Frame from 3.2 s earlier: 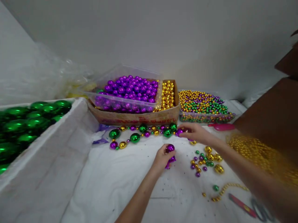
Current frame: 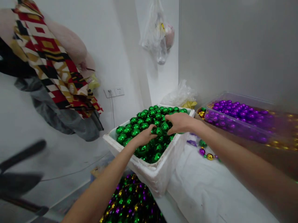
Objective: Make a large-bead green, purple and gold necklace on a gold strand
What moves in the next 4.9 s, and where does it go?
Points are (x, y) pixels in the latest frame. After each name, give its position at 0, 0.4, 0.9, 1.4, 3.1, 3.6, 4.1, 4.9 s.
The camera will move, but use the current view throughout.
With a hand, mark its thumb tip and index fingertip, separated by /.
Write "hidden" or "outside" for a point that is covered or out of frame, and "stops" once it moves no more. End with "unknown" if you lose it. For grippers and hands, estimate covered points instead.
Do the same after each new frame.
pair of large green beads: (169, 124) (193, 139) (248, 213) outside outside stops
handful of large green beads: (153, 134) (163, 137) (185, 147) (220, 165) outside stops
large green bead: hidden hidden hidden (207, 166) outside stops
left hand: (157, 136)/(157, 128) (163, 144)/(168, 129) unknown
right hand: (169, 134)/(167, 125) (190, 141)/(189, 134) (248, 218)/(240, 196) outside outside unknown

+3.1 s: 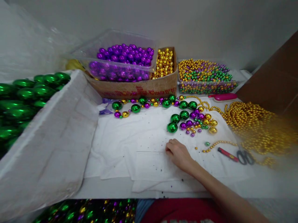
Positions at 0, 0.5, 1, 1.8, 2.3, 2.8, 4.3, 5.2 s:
long beading needle: (152, 151) hidden (262, 134) (215, 131) (220, 130) (232, 132) (209, 137) (212, 136)
gold bead strand: (218, 142) (213, 145) (210, 146) (210, 143) stops
small green bead: hidden hidden hidden hidden hidden (196, 117) (200, 139) (210, 148)
right hand: (169, 150)/(168, 153) (262, 120)/(258, 119) (254, 140)/(258, 145) (217, 146)/(212, 147) (222, 144)/(218, 145) (227, 145)/(223, 147) (211, 151)/(207, 155) (213, 151)/(209, 153)

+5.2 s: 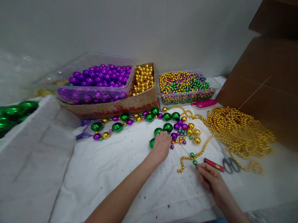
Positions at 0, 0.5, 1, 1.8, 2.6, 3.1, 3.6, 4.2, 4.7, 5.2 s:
long beading needle: (189, 155) (192, 152) (201, 151) (188, 157) (186, 163) (182, 163) (175, 162) (177, 163) (153, 160) (172, 153)
small green bead: (195, 163) (199, 160) (207, 158) (199, 167) (194, 171) (189, 171) (177, 167) (184, 174) (177, 188) (177, 188)
large gold bead: (197, 141) (197, 141) (197, 141) (170, 145) (167, 150) (166, 152) (171, 157) (180, 166) (191, 181) (191, 181)
left hand: (167, 141)/(170, 141) (175, 147)/(173, 141) (177, 153)/(180, 151) (168, 140)/(173, 141) (164, 146)/(167, 145) (161, 149)/(166, 147) (167, 157)/(169, 152) (171, 157)/(175, 155) (154, 159)/(157, 159) (170, 158)/(173, 156)
right hand: (198, 167)/(196, 169) (202, 165)/(199, 166) (210, 163)/(207, 164) (204, 170)/(201, 173) (200, 174)/(197, 177) (195, 174)/(194, 178) (183, 172)/(179, 164) (187, 176)/(183, 171) (180, 173)/(179, 178) (191, 163)/(190, 167)

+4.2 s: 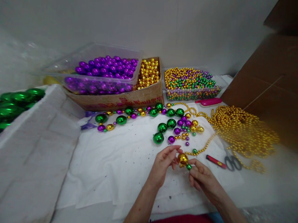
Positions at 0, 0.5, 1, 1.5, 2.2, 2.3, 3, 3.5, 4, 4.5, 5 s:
large green bead: (158, 138) (158, 138) (158, 138) (158, 138) (158, 138) (158, 138) (158, 138) (158, 138) (157, 149) (149, 143) (151, 145)
long beading needle: (181, 157) (158, 153) (176, 147) (196, 139) (185, 160) (185, 159) (185, 159) (174, 149) (179, 152) (178, 159) (179, 158)
small green bead: (189, 167) (183, 178) stops
large gold bead: (183, 160) (193, 175) stops
small purple bead: (175, 149) (175, 149) (174, 148) (174, 148) (165, 150) (166, 150) (167, 150) (181, 155) (187, 159) (185, 166) (186, 165)
left hand: (175, 150)/(179, 149) (160, 151)/(163, 152) (175, 152)/(177, 150) (175, 150)/(176, 147) (165, 150)/(167, 147) (165, 150)/(167, 147) (167, 150)/(169, 148) (154, 139)/(152, 138) (158, 155)/(159, 144) (147, 142)/(150, 140) (149, 144)/(151, 142)
right hand: (190, 169)/(186, 165) (184, 166)/(182, 171) (195, 157)/(193, 162) (210, 152)/(204, 149) (208, 168)/(201, 168) (208, 168)/(201, 168) (205, 167)/(199, 167) (193, 163)/(189, 165) (193, 162)/(190, 164) (191, 170)/(188, 172) (192, 168)/(189, 170)

